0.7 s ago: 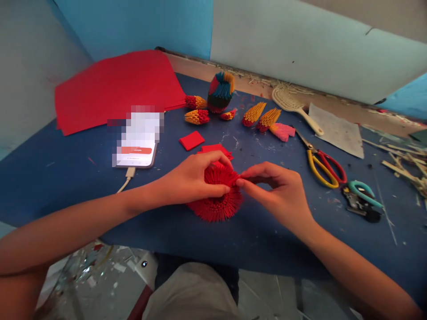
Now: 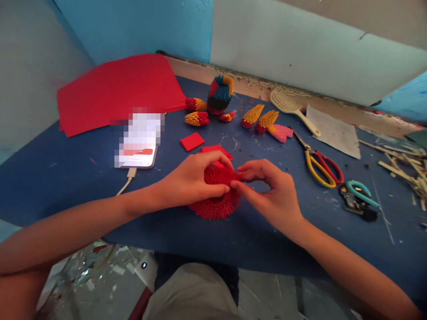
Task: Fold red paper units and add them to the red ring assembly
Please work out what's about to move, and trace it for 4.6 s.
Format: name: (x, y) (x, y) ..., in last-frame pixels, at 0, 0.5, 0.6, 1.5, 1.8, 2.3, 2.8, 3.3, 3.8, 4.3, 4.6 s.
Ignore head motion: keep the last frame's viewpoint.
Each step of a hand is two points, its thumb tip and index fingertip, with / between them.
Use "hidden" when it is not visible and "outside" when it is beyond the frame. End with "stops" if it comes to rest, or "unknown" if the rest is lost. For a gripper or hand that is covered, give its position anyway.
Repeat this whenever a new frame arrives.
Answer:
folded red paper unit: hidden (228, 158) (224, 156) (238, 176) (239, 176) (237, 180) (235, 182) (233, 180) (232, 182) (232, 179) hidden
left hand: (228, 187)/(231, 172) (225, 186)/(228, 175) (225, 186)/(228, 174) (227, 192)/(228, 179) (226, 188)/(226, 177) (226, 188)/(227, 178) (227, 190)/(228, 179) (228, 190)/(230, 178) (224, 191)/(230, 176) (226, 189)/(232, 171) (225, 178)/(231, 152)
right hand: (232, 183)/(238, 172) (228, 160)/(224, 158) (228, 158)/(225, 159) (238, 173)/(236, 173) (240, 176)/(236, 173) (238, 183)/(235, 179) (237, 185)/(235, 181) (233, 189)/(235, 178) (231, 189)/(239, 180) (230, 185)/(237, 177) (232, 179)/(236, 165)

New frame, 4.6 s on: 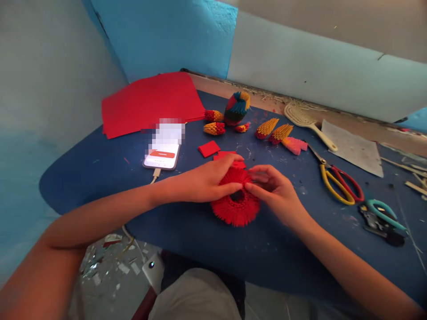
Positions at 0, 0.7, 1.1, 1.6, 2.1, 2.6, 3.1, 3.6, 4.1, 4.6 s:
red origami ring: (236, 196) (247, 193) (243, 180) (268, 170) (284, 164) stops
small red paper rectangle: hidden hidden hidden hidden (221, 167) (248, 185) (245, 183) (249, 182) (249, 183) (249, 186)
left hand: (242, 184)/(248, 161) (159, 124)/(163, 137) (240, 171)/(236, 148) (249, 170)/(250, 154) (226, 166)/(220, 167) (247, 195)/(245, 190) (244, 181)/(248, 181) (248, 190)/(247, 183) (244, 187)/(242, 189) (246, 191)/(240, 195)
right hand: (247, 185)/(251, 173) (260, 181)/(263, 167) (264, 172)/(264, 165) (285, 157)/(283, 152) (300, 153)/(301, 147) (255, 188)/(247, 185) (259, 195)/(249, 193) (250, 187)/(247, 182) (251, 186)/(248, 183) (252, 188)/(257, 179)

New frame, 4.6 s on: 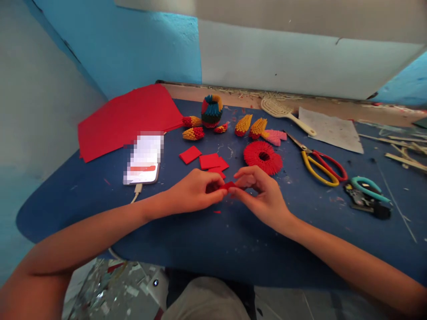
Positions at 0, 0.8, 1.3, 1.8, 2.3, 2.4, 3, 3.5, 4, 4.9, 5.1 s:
small red paper rectangle: (228, 186) (228, 186) (227, 190) (228, 188) (231, 191) (231, 195) (223, 184) (228, 192) (229, 184) (224, 188) (221, 187)
left hand: (226, 191)/(222, 196) (230, 182)/(235, 190) (224, 190)/(229, 193) (226, 188)/(232, 189) (227, 193)/(231, 196) (226, 196)/(229, 201) (224, 185)/(222, 189) (229, 195)/(224, 199) (227, 190)/(224, 193) (222, 187)/(225, 195) (222, 184)/(226, 189)
right hand: (230, 188)/(234, 177) (237, 188)/(230, 189) (233, 194)/(230, 195) (233, 190)/(234, 184) (235, 191)/(235, 193) (235, 195)/(234, 197) (232, 188)/(233, 177) (229, 198)/(224, 186) (234, 188)/(231, 181) (236, 189)/(228, 187) (238, 190)/(226, 188)

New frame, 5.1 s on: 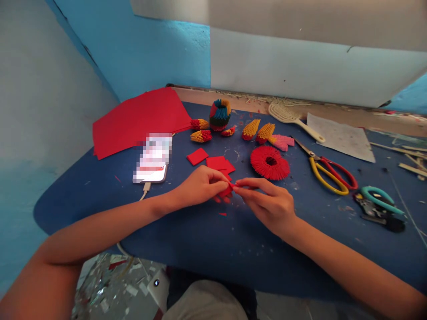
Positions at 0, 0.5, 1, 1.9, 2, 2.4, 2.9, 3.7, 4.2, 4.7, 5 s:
small red paper rectangle: (228, 189) (232, 190) (231, 197) (234, 188) (234, 187) (233, 182) (236, 184) (238, 190) (239, 190) (237, 184) (235, 188)
left hand: (229, 186)/(232, 192) (229, 190)/(230, 196) (230, 193)/(229, 201) (230, 186)/(233, 197) (231, 185)/(233, 196) (234, 182)/(234, 194) (235, 189)/(236, 199) (233, 193)/(226, 200) (240, 191)/(234, 196) (234, 187)/(231, 188) (235, 193)/(230, 196)
right hand: (245, 193)/(233, 191) (237, 199)/(231, 189) (237, 191)/(238, 178) (240, 194)/(231, 191) (239, 194)/(232, 190) (241, 192)/(237, 191) (241, 188)/(240, 191) (240, 193)/(237, 178) (246, 190)/(236, 192) (246, 184)/(241, 175) (236, 196)/(234, 190)

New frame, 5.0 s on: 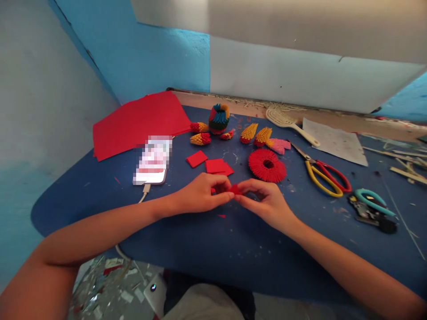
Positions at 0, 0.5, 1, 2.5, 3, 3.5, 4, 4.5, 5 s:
small red paper rectangle: (234, 190) (234, 197) (234, 200) (233, 201) (233, 197) (232, 190) (234, 192) (238, 184) (237, 193)
left hand: (234, 195)/(229, 197) (231, 199)/(226, 205) (231, 197)/(231, 202) (229, 203)/(226, 208) (229, 200)/(230, 206) (228, 190)/(232, 194) (228, 190)/(233, 196) (230, 187)/(233, 192) (235, 191)/(235, 194)
right hand: (235, 198)/(233, 192) (233, 201)/(231, 200) (238, 197)/(235, 196) (239, 200)/(233, 202) (237, 197)/(235, 197) (237, 199)/(230, 191) (240, 192)/(237, 191) (243, 185)/(241, 181) (239, 192)/(236, 192)

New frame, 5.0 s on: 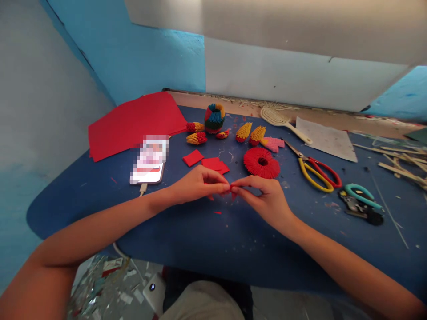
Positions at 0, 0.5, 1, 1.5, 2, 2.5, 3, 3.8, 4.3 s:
small red paper rectangle: (232, 189) (232, 191) (230, 187) (229, 179) (225, 181) (228, 186) (231, 185) (228, 191) (228, 195)
left hand: (229, 188)/(230, 191) (229, 190)/(231, 193) (225, 186)/(226, 188) (226, 177)/(225, 183) (223, 175)/(224, 185) (230, 185)/(223, 191) (228, 188)/(230, 185) (226, 196)/(219, 195) (226, 199)/(217, 196)
right hand: (234, 189)/(230, 189) (234, 191)/(230, 191) (230, 191)/(228, 187) (233, 182)/(229, 178) (230, 185)/(226, 179) (231, 190)/(227, 183) (236, 187)/(232, 183) (229, 195)/(227, 193) (232, 197)/(228, 199)

